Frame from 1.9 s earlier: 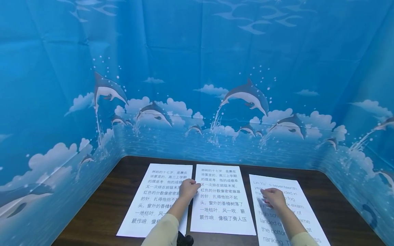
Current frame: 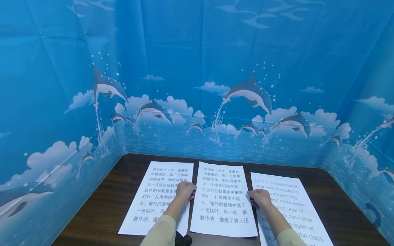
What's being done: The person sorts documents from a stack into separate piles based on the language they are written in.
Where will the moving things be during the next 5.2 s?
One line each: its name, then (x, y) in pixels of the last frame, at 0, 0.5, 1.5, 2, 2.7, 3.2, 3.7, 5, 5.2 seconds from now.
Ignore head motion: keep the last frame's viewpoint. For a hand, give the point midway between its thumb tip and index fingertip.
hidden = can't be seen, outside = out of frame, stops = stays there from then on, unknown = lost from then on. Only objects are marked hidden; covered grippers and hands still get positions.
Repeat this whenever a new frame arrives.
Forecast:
white sheet with Chinese text: (222, 196) (222, 198) (222, 201) (223, 199) (225, 197) (225, 196) (221, 194) (203, 188) (199, 188)
left hand: (191, 186) (193, 188) (192, 190) (191, 189) (193, 188) (193, 187) (190, 185) (172, 181) (168, 182)
right hand: (246, 194) (243, 196) (243, 198) (245, 197) (247, 195) (248, 194) (245, 193) (225, 187) (221, 187)

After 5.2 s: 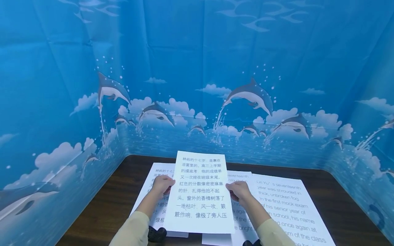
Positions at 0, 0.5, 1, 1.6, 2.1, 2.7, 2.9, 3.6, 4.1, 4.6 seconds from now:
white sheet with Chinese text: (201, 189) (192, 190) (184, 192) (174, 193) (170, 193) (166, 195) stops
left hand: (169, 183) (161, 184) (152, 186) (143, 187) (140, 187) (135, 189) stops
right hand: (222, 188) (214, 189) (206, 190) (196, 190) (193, 191) (188, 193) (187, 193) stops

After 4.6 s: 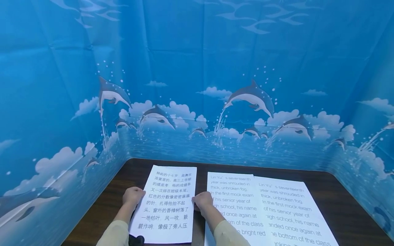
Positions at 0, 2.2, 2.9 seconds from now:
left hand: (137, 194) (146, 184) (159, 182)
right hand: (189, 200) (200, 190) (215, 185)

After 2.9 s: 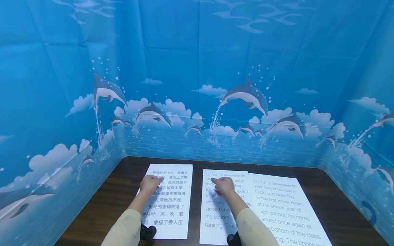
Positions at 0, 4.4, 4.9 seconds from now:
left hand: (155, 180) (196, 193) (195, 193)

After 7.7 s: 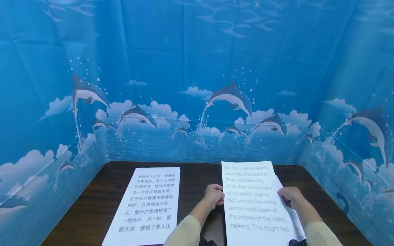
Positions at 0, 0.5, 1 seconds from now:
left hand: (219, 192) (227, 196) unknown

